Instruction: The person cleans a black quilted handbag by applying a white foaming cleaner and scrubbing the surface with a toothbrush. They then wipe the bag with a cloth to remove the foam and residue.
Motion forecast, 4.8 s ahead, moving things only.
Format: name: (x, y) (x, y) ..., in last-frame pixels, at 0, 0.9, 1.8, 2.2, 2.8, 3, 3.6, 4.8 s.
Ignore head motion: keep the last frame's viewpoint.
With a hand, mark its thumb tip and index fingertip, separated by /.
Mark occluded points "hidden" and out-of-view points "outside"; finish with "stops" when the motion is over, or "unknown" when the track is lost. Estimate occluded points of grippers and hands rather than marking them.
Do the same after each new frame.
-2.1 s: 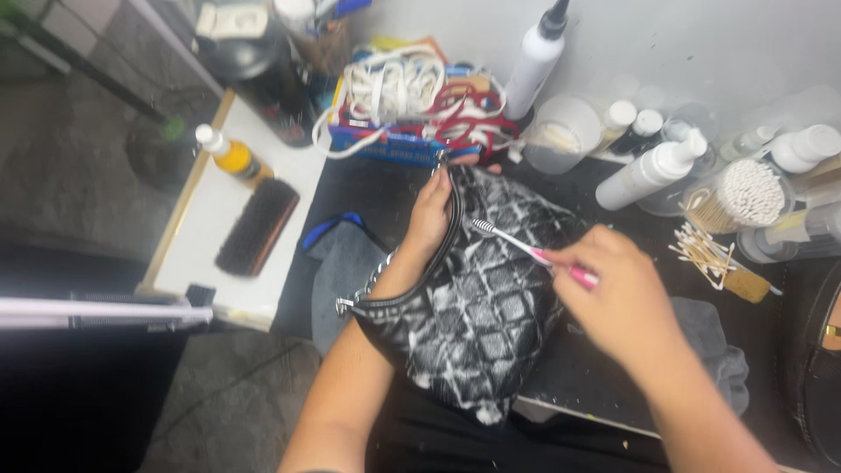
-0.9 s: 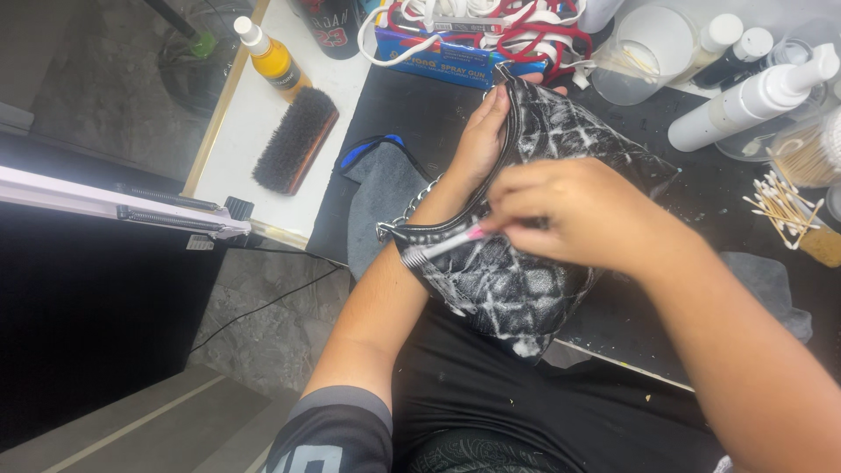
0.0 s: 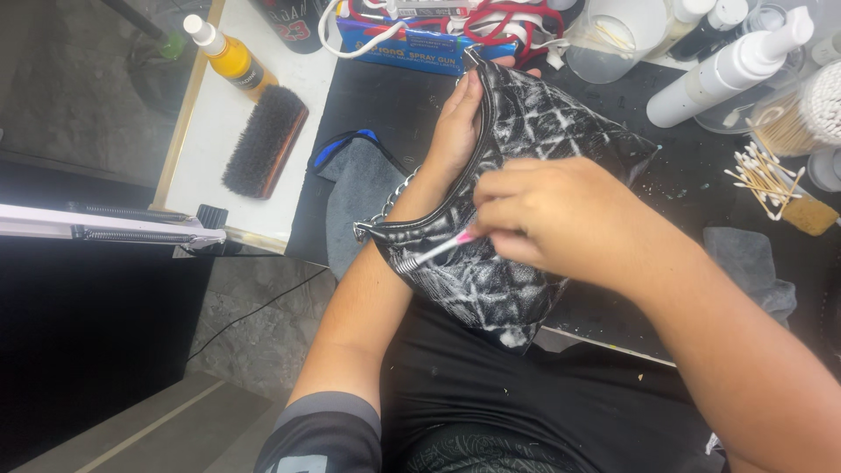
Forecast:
black quilted handbag: (506, 217) (504, 214) (517, 216) (517, 213) (509, 204) (515, 197) (520, 197) (510, 210)
pink and white toothbrush: (467, 238) (511, 205) (697, 196) (672, 224) stops
white foam pump bottle: (723, 75) (723, 75) (723, 75) (731, 72) (643, 177) (586, 205) (604, 161) (647, 142)
left hand: (471, 69)/(511, 58) (469, 72)/(511, 60) (471, 76)/(510, 66) (470, 80)/(497, 61) (474, 51)/(507, 28) (492, 42)/(521, 15) (488, 45)/(515, 16) (473, 87)/(477, 39)
right hand: (495, 245)/(486, 235) (543, 211)/(529, 200) (699, 240)/(693, 219) (689, 103)/(798, 49) (635, 213)/(615, 130) (568, 233)/(508, 180) (586, 182)/(563, 122) (627, 165)/(612, 104)

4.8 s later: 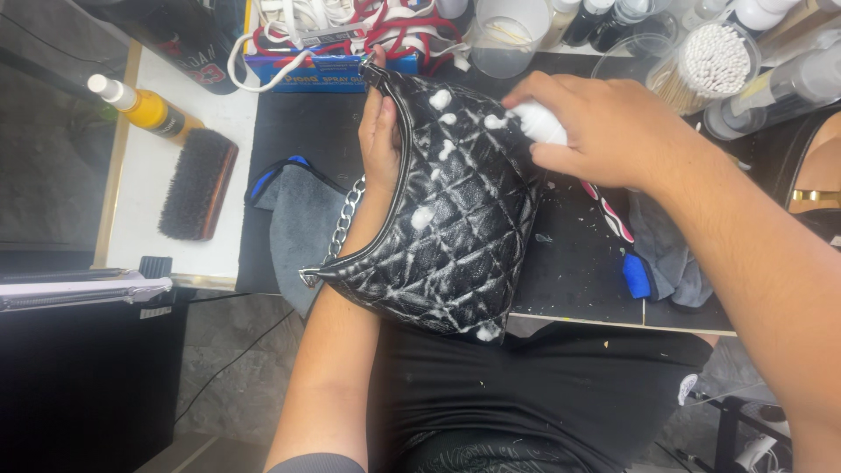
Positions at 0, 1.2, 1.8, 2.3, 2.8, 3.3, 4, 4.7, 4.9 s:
black quilted handbag: (449, 210) (458, 203) (460, 189) (462, 191) (461, 196) (459, 207) stops
white foam pump bottle: (545, 126) (498, 268) (437, 268) (517, 299) (557, 298) (555, 258) (564, 211) (452, 190) (463, 168)
right hand: (536, 150)/(510, 96) (499, 303)/(442, 267) (413, 319)/(350, 303) (477, 336)/(423, 327) (531, 346)/(473, 315) (555, 288)/(500, 244) (553, 235)/(525, 186) (460, 240)/(398, 203) (469, 204)/(422, 165)

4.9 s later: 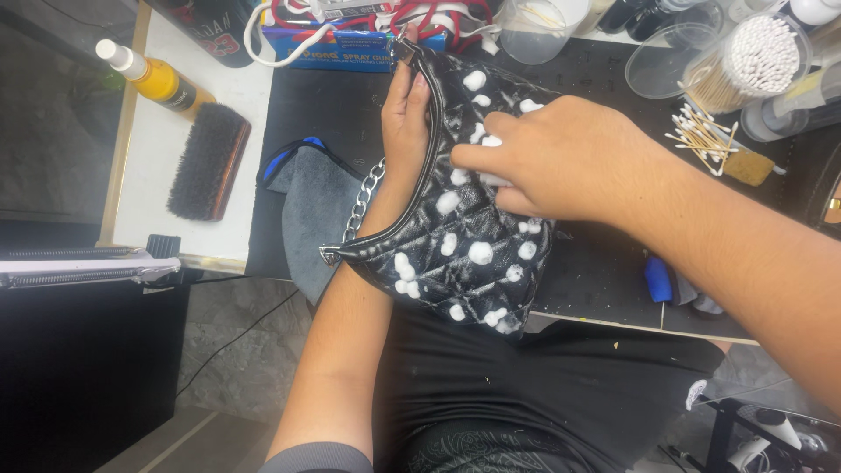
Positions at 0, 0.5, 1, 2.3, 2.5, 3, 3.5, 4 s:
pink and white toothbrush: (625, 191) (625, 191) (625, 191) (671, 114) (653, 147) (629, 172) (606, 215) (590, 320)
white foam pump bottle: (497, 160) (687, 52) (673, 55) (678, 62) stops
left hand: (423, 77)/(412, 33) (424, 79)/(415, 33) (426, 88)/(434, 61) (430, 87)/(433, 59) (429, 87)/(436, 61) (426, 85)/(435, 60) (424, 91)/(431, 65) (424, 94)/(431, 68)
right hand: (501, 199)/(454, 155) (675, 71)/outside (652, 91)/(757, 6) (677, 133)/(680, 116) (662, 168)/(669, 151) (639, 189)/(638, 176) (613, 233)/(616, 220) (621, 337)/(617, 319)

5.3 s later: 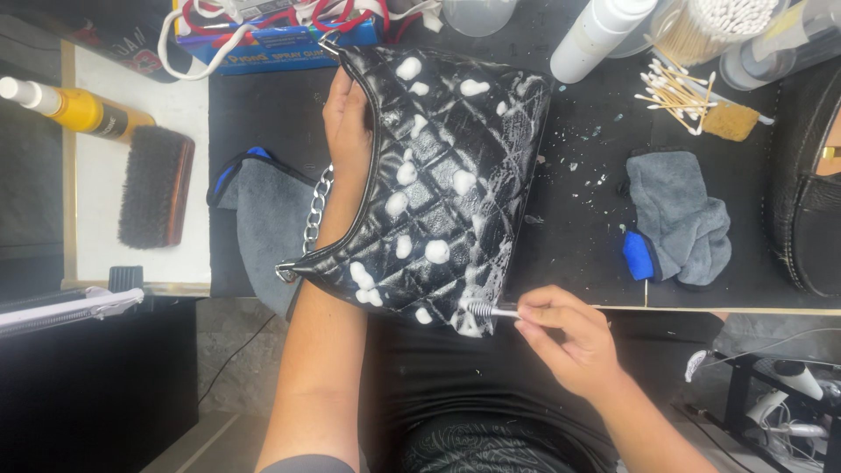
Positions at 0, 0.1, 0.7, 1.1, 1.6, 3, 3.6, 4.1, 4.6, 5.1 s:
pink and white toothbrush: (522, 315) (532, 302) (561, 203) (541, 226) (541, 248) (491, 348) (502, 275) (541, 230) (533, 223) (575, 88)
right hand: (523, 326)/(525, 312) (530, 318)/(531, 303) (559, 228)/(562, 215) (549, 245)/(550, 232) (543, 262)/(543, 251) (552, 376)/(493, 339) (535, 297)/(524, 282) (570, 255)/(558, 240) (566, 239)/(559, 230) (591, 111)/(588, 90)

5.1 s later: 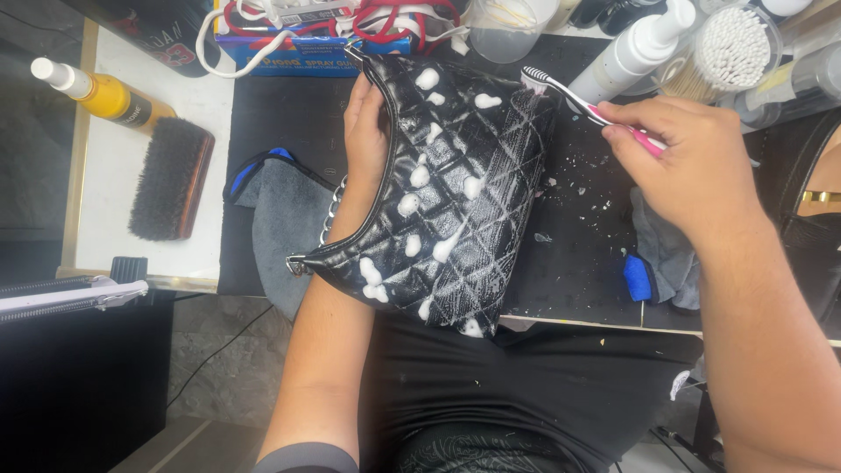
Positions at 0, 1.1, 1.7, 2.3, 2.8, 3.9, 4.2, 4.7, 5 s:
pink and white toothbrush: (595, 113) (504, 293) (502, 288) (561, 113) (490, 324) (515, 303) (432, 280) (463, 295) (520, 140)
right hand: (609, 134)/(607, 116) (543, 320)/(509, 297) (540, 295)/(523, 280) (575, 133)/(569, 114) (525, 351)/(488, 320) (548, 315)/(522, 296) (477, 297)/(435, 272) (490, 304)/(470, 285) (539, 165)/(534, 144)

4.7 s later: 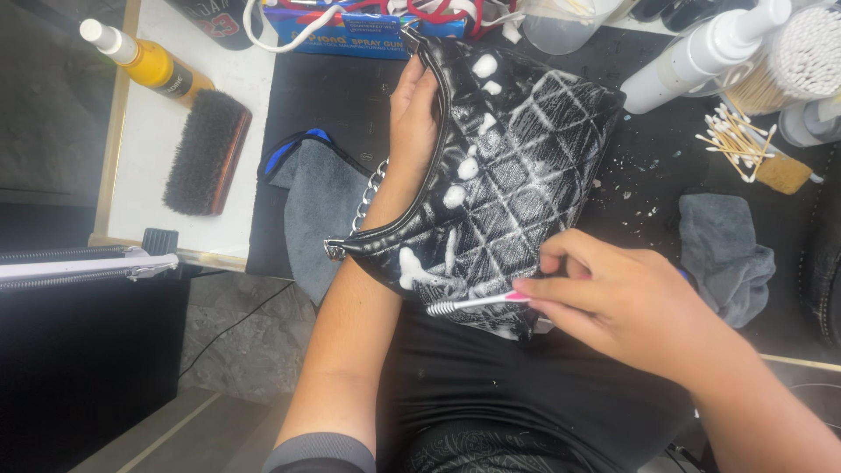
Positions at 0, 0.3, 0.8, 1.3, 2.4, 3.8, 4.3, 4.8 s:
pink and white toothbrush: (513, 297) (586, 140) (583, 98) (594, 94) (564, 146) (399, 222) (457, 266) (483, 269)
right hand: (540, 309)/(521, 288) (603, 168)/(601, 145) (599, 124)/(592, 102) (607, 112)/(602, 89) (586, 172)/(571, 145) (421, 229)/(418, 216) (494, 287)/(460, 259) (540, 300)/(489, 265)

